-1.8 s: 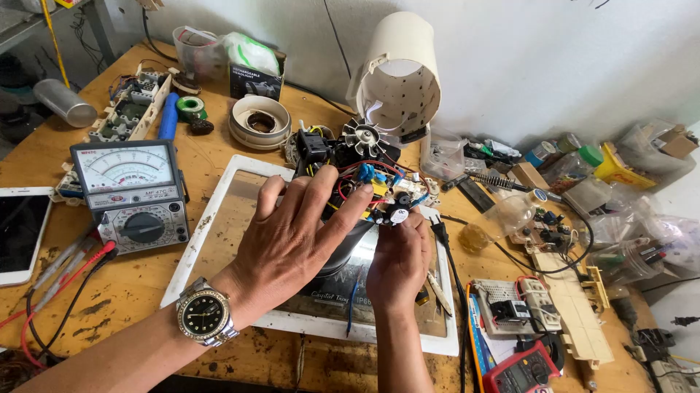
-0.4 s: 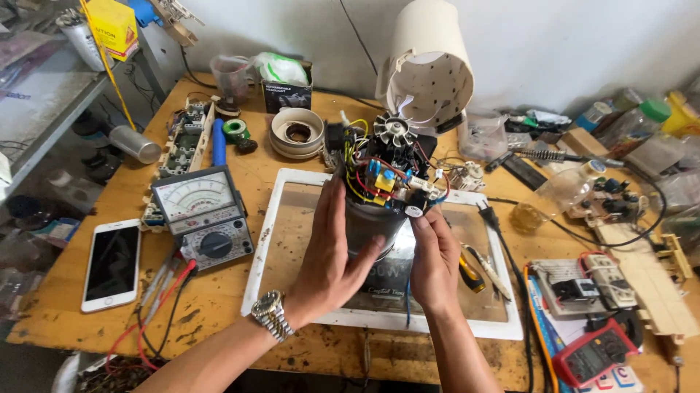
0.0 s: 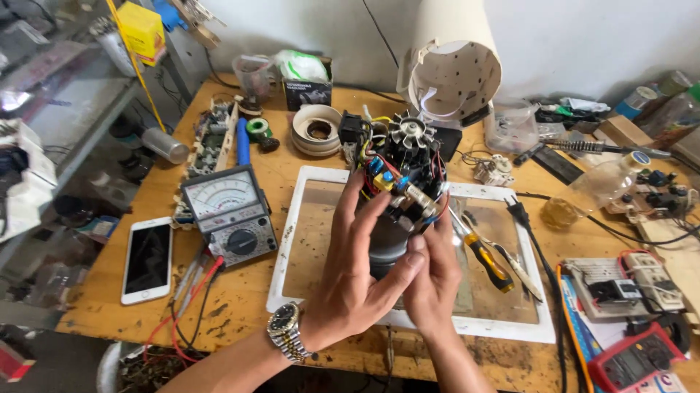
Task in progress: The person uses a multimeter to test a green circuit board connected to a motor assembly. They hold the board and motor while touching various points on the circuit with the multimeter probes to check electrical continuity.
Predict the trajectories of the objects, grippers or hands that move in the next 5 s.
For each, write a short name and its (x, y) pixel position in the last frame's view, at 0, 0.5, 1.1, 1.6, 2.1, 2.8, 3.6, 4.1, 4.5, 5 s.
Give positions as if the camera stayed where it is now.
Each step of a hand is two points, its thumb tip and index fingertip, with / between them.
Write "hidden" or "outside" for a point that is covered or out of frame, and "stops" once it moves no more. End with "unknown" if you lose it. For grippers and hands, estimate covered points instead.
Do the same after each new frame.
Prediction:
black and steel motor assembly: (399, 196) (381, 203) (393, 217) (396, 224) (397, 223) (397, 224) (396, 215) stops
green circuit board: (400, 191) (334, 192) (324, 183) (327, 177) (326, 177) (327, 176) (327, 169) (333, 175) (334, 180) (330, 167)
left hand: (415, 258)/(386, 195) (338, 233)/(318, 184) (303, 210)/(307, 165) (299, 193)/(313, 156) (301, 192)/(313, 155) (305, 194)/(316, 157) (304, 187)/(278, 130) (312, 171)/(325, 152) (306, 199)/(321, 160) (297, 177)/(328, 150)
right hand: (416, 244)/(411, 213) (334, 286)/(360, 248) (372, 262)/(451, 206) (362, 270)/(449, 229) (362, 267)/(447, 222) (362, 269)/(445, 223) (415, 328)/(499, 302) (438, 322)/(440, 302) (454, 302)/(455, 280) (382, 129)/(362, 107)

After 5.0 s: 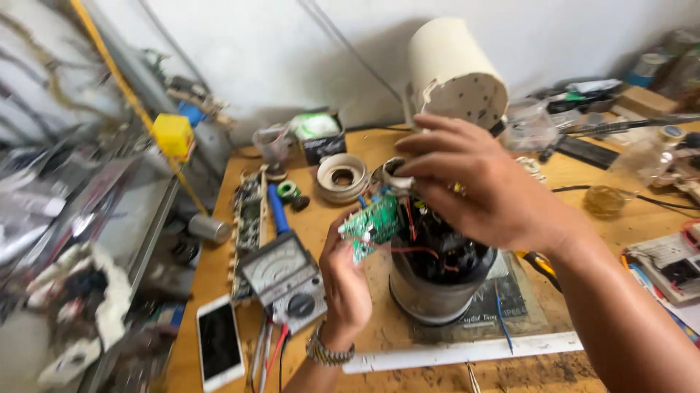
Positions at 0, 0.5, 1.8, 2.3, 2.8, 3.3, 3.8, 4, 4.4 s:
gray probe with black tip: (260, 347) (260, 347) (260, 347) (258, 343) (256, 367) (274, 368) (295, 370) (305, 371) (303, 271)
gray probe with red tip: (268, 353) (268, 353) (268, 353) (266, 342) (269, 358) (492, 332) (463, 342) (465, 288) (474, 268)
left hand: (345, 242)/(364, 210) (345, 240)/(369, 210) (257, 383)/(247, 373) (265, 353)/(259, 361) outside (464, 344)/(450, 312) (457, 314)/(436, 278) (342, 292)/(341, 275) (361, 228)/(348, 211)
right hand: (417, 191)/(393, 176) (399, 196)/(378, 181) unknown

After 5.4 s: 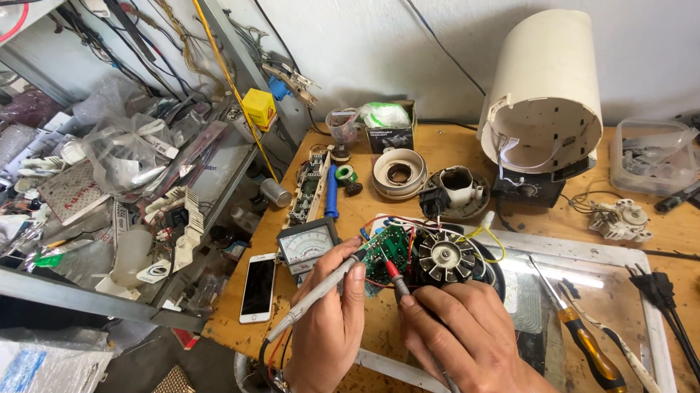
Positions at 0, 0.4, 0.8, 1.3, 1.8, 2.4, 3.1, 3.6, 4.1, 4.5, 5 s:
gray probe with red tip: (416, 313) (412, 313) (414, 312) (411, 307) (411, 309) (416, 310) (412, 308) (413, 308) (458, 324) (418, 316) (413, 307)
right hand: (403, 321)/(408, 302) (400, 321)/(403, 302) (401, 320)/(404, 301) (401, 317)/(403, 298) (399, 319)/(404, 302) (402, 320)/(405, 303) (401, 317)/(404, 300) (401, 319)/(405, 301) (434, 329)/(439, 314) (422, 337)/(417, 316) (410, 325)/(406, 305)

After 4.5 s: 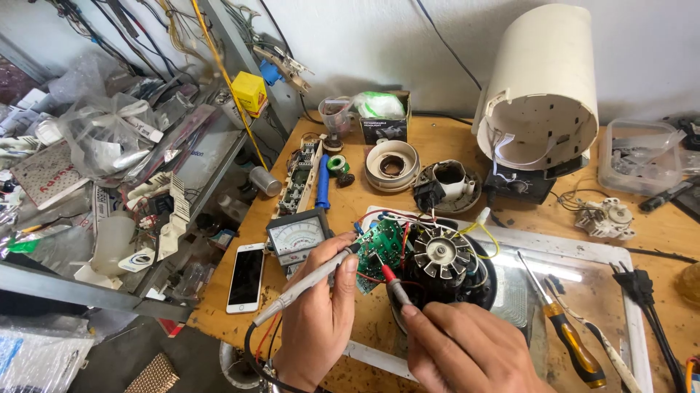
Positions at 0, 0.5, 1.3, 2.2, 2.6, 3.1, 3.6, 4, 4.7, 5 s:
gray probe with red tip: (410, 311) (405, 302) stops
right hand: (414, 332)/(409, 312) (402, 321)/(399, 300) stops

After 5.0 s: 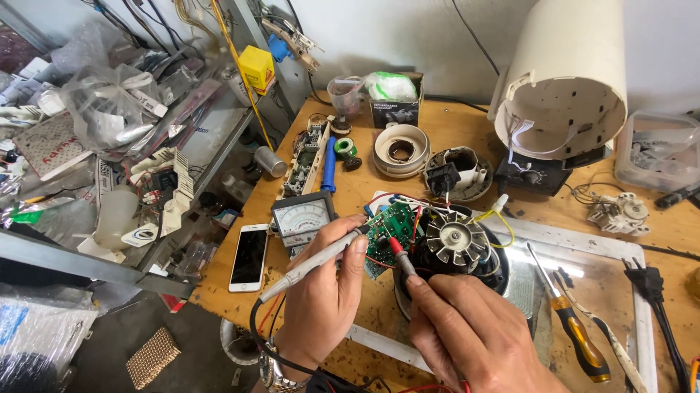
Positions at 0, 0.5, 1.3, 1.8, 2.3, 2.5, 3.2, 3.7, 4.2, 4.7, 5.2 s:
green circuit board: (392, 231) (387, 235) (385, 235) (385, 237) (381, 236) (379, 238) (379, 239) (380, 235) (383, 234) stops
gray probe with red tip: (418, 285) (449, 308) (484, 284) (456, 272) (451, 292) (446, 290) (443, 285) (445, 280) (456, 266) (450, 262) (454, 260)
right hand: (413, 312)/(412, 283) (435, 309)/(429, 290) (457, 288)/(453, 256) (432, 273)/(433, 257) (429, 294)/(428, 273) (425, 293)/(422, 269) (424, 294)/(421, 262) (426, 285)/(425, 256) (433, 265)/(435, 245) (425, 261)/(425, 241) (431, 257)/(429, 240)

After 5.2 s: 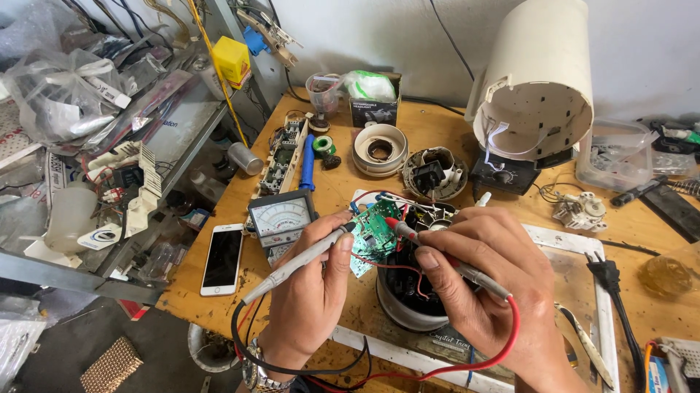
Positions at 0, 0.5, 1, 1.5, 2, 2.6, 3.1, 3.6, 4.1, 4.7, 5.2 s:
green circuit board: (375, 231) (374, 231) (374, 231) (375, 229) (369, 239) (352, 239) (354, 233) (365, 233) (356, 232) (362, 238) (361, 237)
gray probe with black tip: (299, 262) (300, 262) (301, 262) (301, 261) (293, 273) (318, 306) (312, 297) (308, 288) (292, 288) (300, 305) (302, 303)
gray probe with red tip: (446, 258) (446, 257) (446, 258) (444, 254) (464, 259) (438, 263) (432, 261) (411, 260) (418, 274) (400, 292) (400, 279)
left hand: (348, 243)/(346, 217) (348, 243)/(346, 217) (349, 243)/(346, 218) (349, 244)/(347, 219) (342, 254)/(343, 225) (345, 288)/(332, 272) (348, 269)/(327, 266) (344, 263)/(329, 253) (333, 257)/(315, 249) (335, 269)/(319, 271) (338, 268)/(320, 268)
right hand: (424, 255)/(421, 238) (423, 252)/(421, 237) (423, 253)/(421, 239) (420, 252)/(420, 235) (451, 253)/(441, 242) (433, 261)/(427, 246) (434, 265)/(426, 249) (401, 271)/(398, 246) (406, 282)/(402, 260) (394, 313)/(393, 293) (395, 298)/(397, 287)

